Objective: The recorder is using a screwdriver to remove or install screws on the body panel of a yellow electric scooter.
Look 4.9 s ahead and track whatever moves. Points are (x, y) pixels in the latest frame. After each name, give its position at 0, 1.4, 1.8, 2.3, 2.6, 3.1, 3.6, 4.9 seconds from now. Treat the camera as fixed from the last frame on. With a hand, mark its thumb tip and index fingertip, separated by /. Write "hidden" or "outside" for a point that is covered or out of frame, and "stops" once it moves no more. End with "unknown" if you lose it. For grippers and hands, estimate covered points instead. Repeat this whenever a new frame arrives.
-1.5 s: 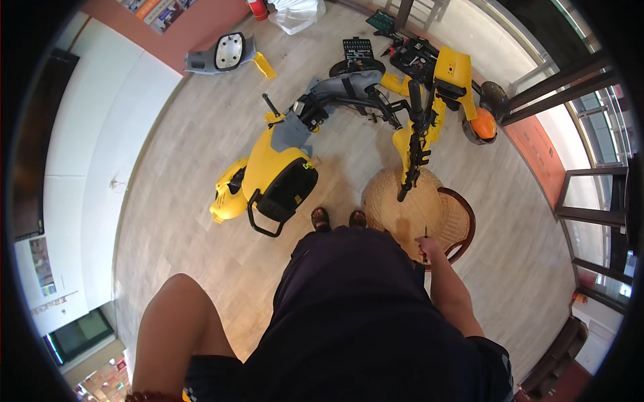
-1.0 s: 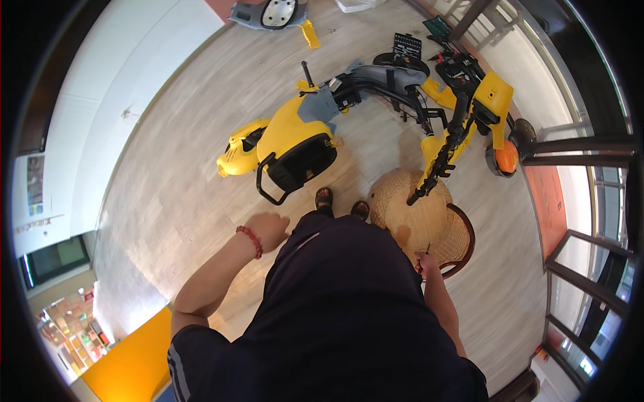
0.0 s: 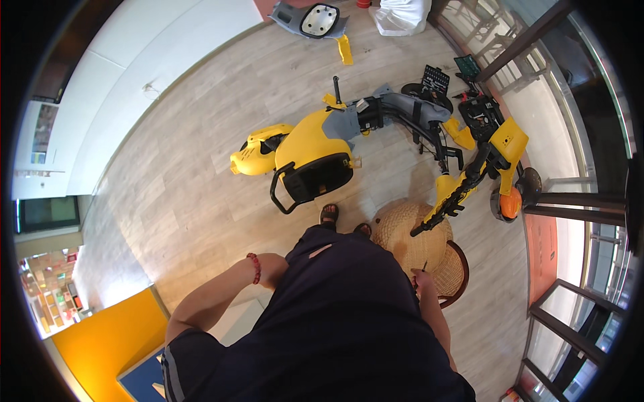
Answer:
black-handled socket screwdriver: (423, 269) (422, 275) (417, 275) (408, 279) stops
right hand: (413, 269)/(413, 273) (411, 274)/(412, 278) (407, 274)/(407, 279) (399, 279)/(399, 284) stops

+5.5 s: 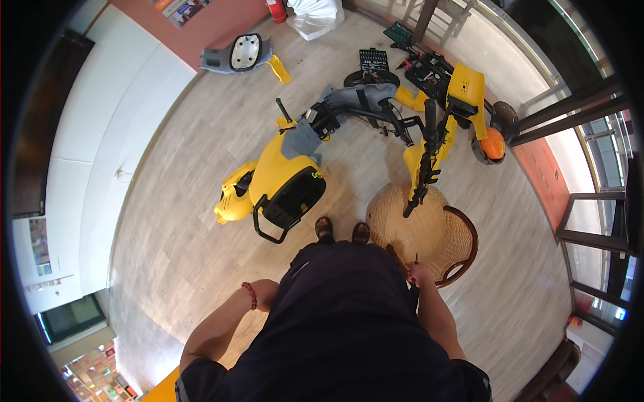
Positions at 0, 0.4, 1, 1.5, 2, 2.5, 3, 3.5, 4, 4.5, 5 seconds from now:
black-handled socket screwdriver: (416, 261) (412, 266) (421, 263) (427, 259) (428, 246) (407, 281) (393, 301) (388, 298) (392, 294) (369, 301) (310, 266)
left hand: (280, 308)/(280, 302) (278, 307)/(277, 302) (282, 310)/(282, 303) (292, 326)/(290, 319) (302, 355)/(302, 346) (284, 366)/(286, 354) (276, 380)/(277, 372) (278, 379)/(277, 372) (280, 380)/(279, 373) (264, 364)/(263, 359) (208, 317)/(210, 314)
right hand: (406, 265)/(408, 269) (403, 268)/(403, 272) (410, 265)/(412, 269) (418, 262)/(420, 267) (418, 250)/(422, 253) (398, 281)/(400, 284) (384, 305)/(386, 308) (380, 304)/(381, 304) (383, 300)/(385, 300) (362, 296)/(364, 298) (304, 273)/(308, 275)

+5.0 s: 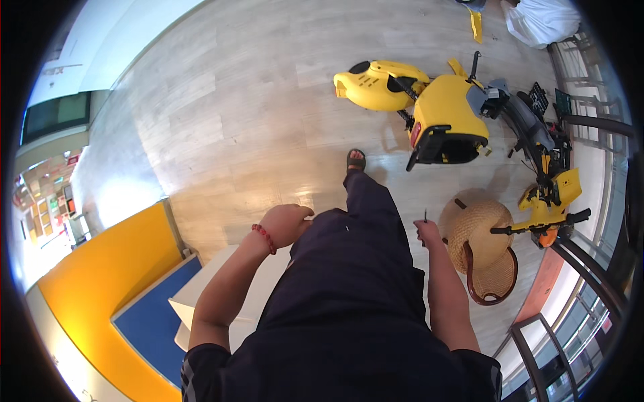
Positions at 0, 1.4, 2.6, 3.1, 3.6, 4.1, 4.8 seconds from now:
black-handled socket screwdriver: (425, 219) (363, 175) (359, 154) (359, 153) (355, 173) (297, 206) (343, 62)
black screw: hidden hidden (371, 125) (373, 129) (359, 130) (353, 83) (340, 5)
left hand: (309, 221)/(310, 214) (346, 117)/(346, 117) (369, 125)/(372, 127) (371, 127)/(377, 129) (357, 128)/(360, 127) (285, 69)/(291, 68) (338, 4)/(344, 8)
right hand: (414, 222)/(414, 225) (361, 170)/(361, 172) (357, 151)/(355, 152) (356, 148)/(354, 148) (349, 166)/(347, 166) (291, 203)/(290, 206) (340, 61)/(342, 61)

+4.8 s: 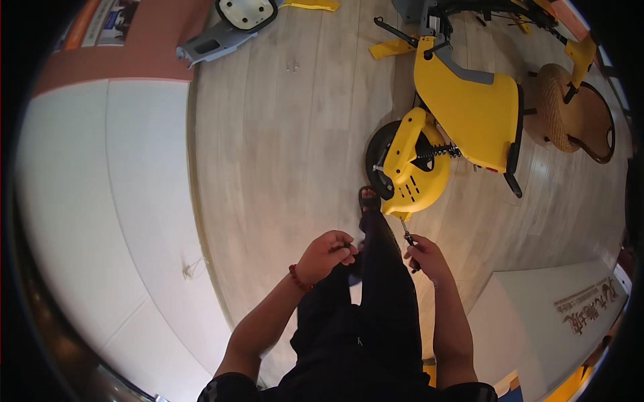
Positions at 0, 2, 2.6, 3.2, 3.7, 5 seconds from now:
black-handled socket screwdriver: (411, 244) (406, 204) (401, 192) (400, 196) (400, 195) (381, 164)
black screw: (344, 246) (360, 128) (366, 136) (382, 153) (378, 148) hidden
left hand: (344, 251)/(349, 242) (359, 128)/(363, 128) (364, 135)/(370, 136) (379, 155)/(386, 153) (374, 149)/(380, 148) (383, 165)/(378, 170)
right hand: (411, 249)/(406, 242) (397, 208)/(401, 211) (393, 197)/(398, 198) (391, 202)/(395, 203) (391, 200)/(395, 201) (364, 167)/(368, 167)

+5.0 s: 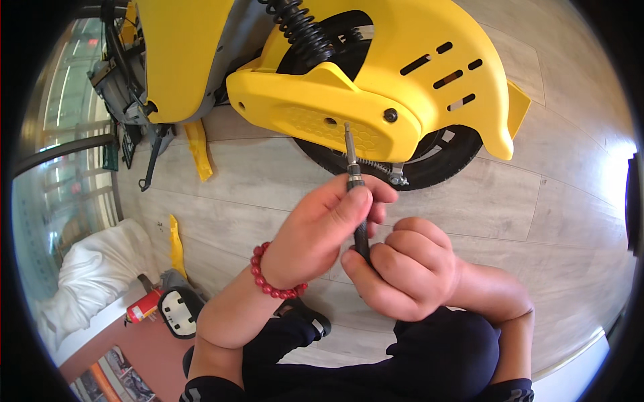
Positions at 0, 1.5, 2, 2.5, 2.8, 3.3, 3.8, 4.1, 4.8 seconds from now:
black-handled socket screwdriver: (356, 196) (371, 184) (368, 184) (369, 178) (370, 178) (371, 175) (379, 176) (376, 178) (373, 183)
black screw: (390, 116) (390, 116) (393, 116) (391, 113) (391, 112) (390, 108) (389, 108) (389, 105) (389, 99)
left hand: (356, 190)/(385, 198) (378, 192)/(360, 211) (376, 189)/(355, 207) (376, 185)/(356, 202) (378, 186)/(356, 203) (385, 186)/(356, 200) (397, 176)/(373, 199) (394, 179)/(378, 191) (402, 179)/(385, 190)
right hand: (369, 254)/(360, 254) (354, 219)/(332, 220) (348, 210)/(328, 203) (349, 207)/(325, 204) (350, 207)/(326, 210) (359, 207)/(330, 217) (362, 189)/(354, 207) (374, 194)/(378, 199) (391, 210)/(362, 199)

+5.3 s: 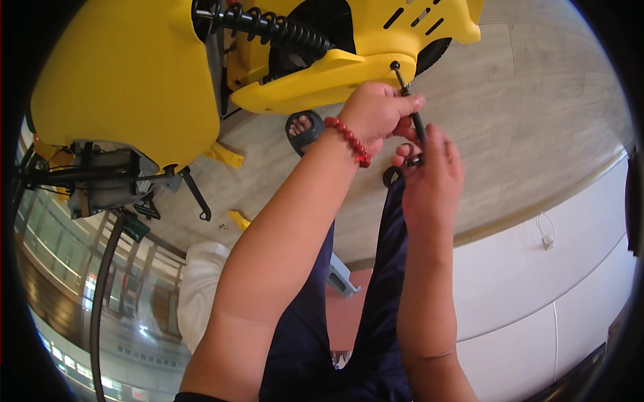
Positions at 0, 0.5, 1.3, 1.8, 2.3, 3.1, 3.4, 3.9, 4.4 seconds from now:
black-handled socket screwdriver: (414, 113) (407, 119) (406, 119) (407, 118) (408, 118) (406, 118) (401, 119) stops
left hand: (421, 97)/(411, 108) (421, 105)/(416, 113) (413, 95)/(411, 105) (418, 105)/(414, 108) (419, 101)/(416, 105) (417, 106)/(415, 103) (415, 104)/(411, 107) (418, 105)/(412, 111) (397, 94)/(413, 96)
right hand: (436, 134)/(422, 128) (423, 143)/(408, 143) (426, 149)/(393, 153) (430, 148)/(400, 146) (429, 149)/(400, 154) (403, 151)/(393, 159) (418, 152)/(393, 153) (405, 153)/(400, 150) (405, 149)/(393, 146)

